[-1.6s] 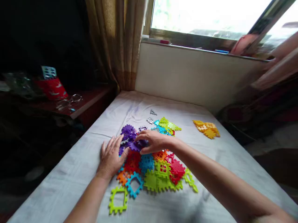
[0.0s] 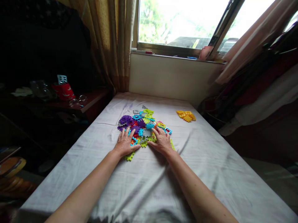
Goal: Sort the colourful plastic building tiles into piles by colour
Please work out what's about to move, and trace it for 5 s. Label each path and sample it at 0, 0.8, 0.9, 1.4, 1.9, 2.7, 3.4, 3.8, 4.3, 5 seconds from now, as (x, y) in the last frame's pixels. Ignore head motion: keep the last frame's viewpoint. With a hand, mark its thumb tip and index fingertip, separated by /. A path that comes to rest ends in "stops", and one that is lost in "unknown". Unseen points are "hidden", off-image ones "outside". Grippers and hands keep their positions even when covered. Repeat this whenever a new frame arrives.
green triangle tile: (172, 145) (172, 145) (172, 145) (167, 143) (162, 145) (183, 138) stops
green window tile: (160, 129) (160, 129) (160, 129) (160, 129) (160, 129) (160, 129) (159, 129) (176, 129) (189, 138) (190, 138)
solid green square tile: hidden (144, 141) (144, 141) (144, 141) (139, 134) stops
green square frame tile: (130, 155) (129, 152) (129, 152) (130, 152) (128, 149) (126, 143) stops
left hand: (139, 145)/(134, 130) (123, 144)/(121, 135) (120, 144)/(119, 136) (129, 146)/(128, 137) (138, 135)/(137, 131) (115, 128)/(113, 124) stops
right hand: (148, 142)/(151, 130) (180, 140)/(178, 136) (187, 143)/(183, 139) (167, 145)/(166, 141) (161, 139)/(160, 137) (182, 140)/(183, 137) (162, 136)/(159, 131) (177, 132)/(177, 129) (194, 137)/(195, 136) (158, 142)/(155, 139)

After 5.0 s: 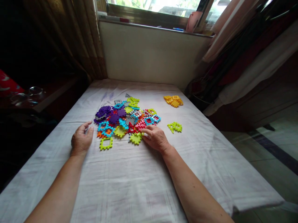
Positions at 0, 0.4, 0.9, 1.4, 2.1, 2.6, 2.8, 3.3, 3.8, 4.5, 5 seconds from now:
green cut-out square tile: (136, 138) (137, 135) (149, 123) (175, 124) (173, 126) (173, 126) (173, 126) hidden hidden hidden hidden
solid green square tile: hidden (134, 138) (134, 138) (134, 138) (134, 137) (133, 135) (136, 131) (173, 124) (172, 125) (172, 125) hidden
solid green square tile: (120, 131) (120, 131) (120, 131) (120, 131) (120, 131) (120, 131) (120, 131) (120, 131) (120, 131) (138, 124) (180, 127)
left hand: (92, 127)/(91, 123) (92, 128)/(91, 123) (92, 128)/(91, 123) (92, 128)/(91, 123) (92, 128)/(91, 123) (92, 128)/(92, 123) (92, 128)/(91, 124) (92, 128)/(91, 123) (93, 128)/(93, 123) (93, 128)/(93, 123) (96, 129)/(98, 124)
right hand: (144, 136)/(141, 133) (143, 132)/(140, 132) (155, 123)/(154, 121) (182, 122)/(180, 122) (136, 140)/(137, 140) (134, 143)/(136, 137) (138, 137)/(138, 129) (173, 124)/(175, 122) (131, 137)/(129, 134) (145, 126)/(142, 125) (187, 127)/(186, 125)

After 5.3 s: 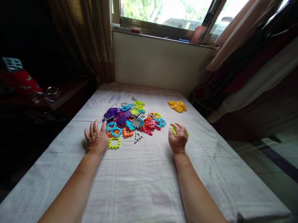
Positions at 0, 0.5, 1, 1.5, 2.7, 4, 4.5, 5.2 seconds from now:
heap of mixed-colour tiles: (133, 120) (133, 120) (133, 120) (133, 120) (125, 123) stops
green square frame tile: (114, 143) (122, 144) (155, 123) (178, 129) (177, 128) hidden hidden hidden
small green cut-out tile: hidden hidden hidden hidden hidden (143, 109) (148, 110) (180, 127)
left hand: (104, 133)/(105, 123) (117, 135)/(117, 121) (113, 129)/(110, 121) (113, 129)/(109, 122) (116, 130)/(114, 123) stops
right hand: (171, 128)/(170, 124) (125, 150)/(125, 145) (154, 129)/(154, 129) (179, 128)/(181, 126) (142, 125)/(140, 124) (146, 111)/(145, 108) (148, 113)/(147, 112) (180, 120)/(181, 121)

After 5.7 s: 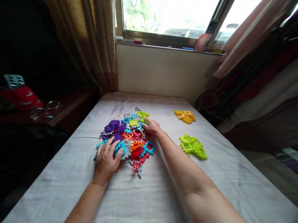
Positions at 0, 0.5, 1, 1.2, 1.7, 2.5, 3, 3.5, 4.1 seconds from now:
green triangle tile: (145, 122) (153, 128) (177, 141) (177, 141) (177, 140) hidden hidden hidden hidden
green window tile: hidden (146, 126) (146, 126) (146, 126) (147, 129) (178, 130) (181, 136) stops
right hand: (142, 124)/(143, 120) (157, 131)/(154, 128) (183, 134)/(180, 134) (172, 132)/(170, 131) (150, 131)/(149, 131) (179, 133)/(180, 130) (150, 139)/(149, 133) (151, 145)/(151, 142) (151, 147)/(147, 135)

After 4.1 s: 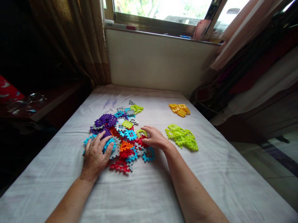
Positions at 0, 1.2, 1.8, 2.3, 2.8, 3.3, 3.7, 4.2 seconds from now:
green arched frame tile: (142, 134) (184, 128) (181, 133) hidden hidden hidden hidden hidden
small solid green tile: (128, 125) (128, 125) (128, 125) (130, 120) (181, 131) (181, 133) hidden hidden
green patterned square tile: hidden (137, 109) (137, 109) (137, 109) (137, 109) (137, 109) (141, 118) (146, 131)
right hand: (143, 140)/(140, 129) (187, 127)/(185, 126) (136, 128)/(135, 125) (133, 122)/(132, 124) (188, 130)/(185, 130) (145, 114)/(144, 109) (130, 107)/(130, 108) (147, 133)/(143, 125)

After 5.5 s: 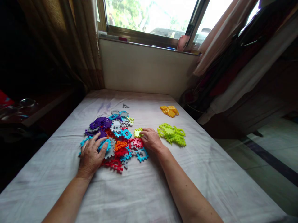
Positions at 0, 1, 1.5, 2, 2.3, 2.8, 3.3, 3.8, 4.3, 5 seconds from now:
green patterned square tile: (139, 133) (166, 129) (166, 129) hidden hidden hidden hidden hidden hidden hidden
green open frame tile: (139, 133) (140, 132) (140, 130) (163, 127) (164, 129) hidden hidden hidden hidden hidden
pale green window tile: (130, 121) (130, 121) (130, 121) (130, 121) (130, 121) (136, 122) (159, 128) hidden hidden hidden
pile of green tiles: (172, 134) (172, 134) (172, 134) (172, 134) (172, 134) (172, 134) (173, 134) (185, 128) (185, 126) (183, 128)
right hand: (141, 137)/(138, 134) (155, 127)/(154, 125) (140, 131)/(141, 132) (164, 124)/(165, 122) (139, 124)/(136, 118) (134, 125)/(138, 122) (156, 133)/(156, 127) (172, 125)/(171, 121) (178, 135)/(183, 128) (138, 155)/(139, 140)

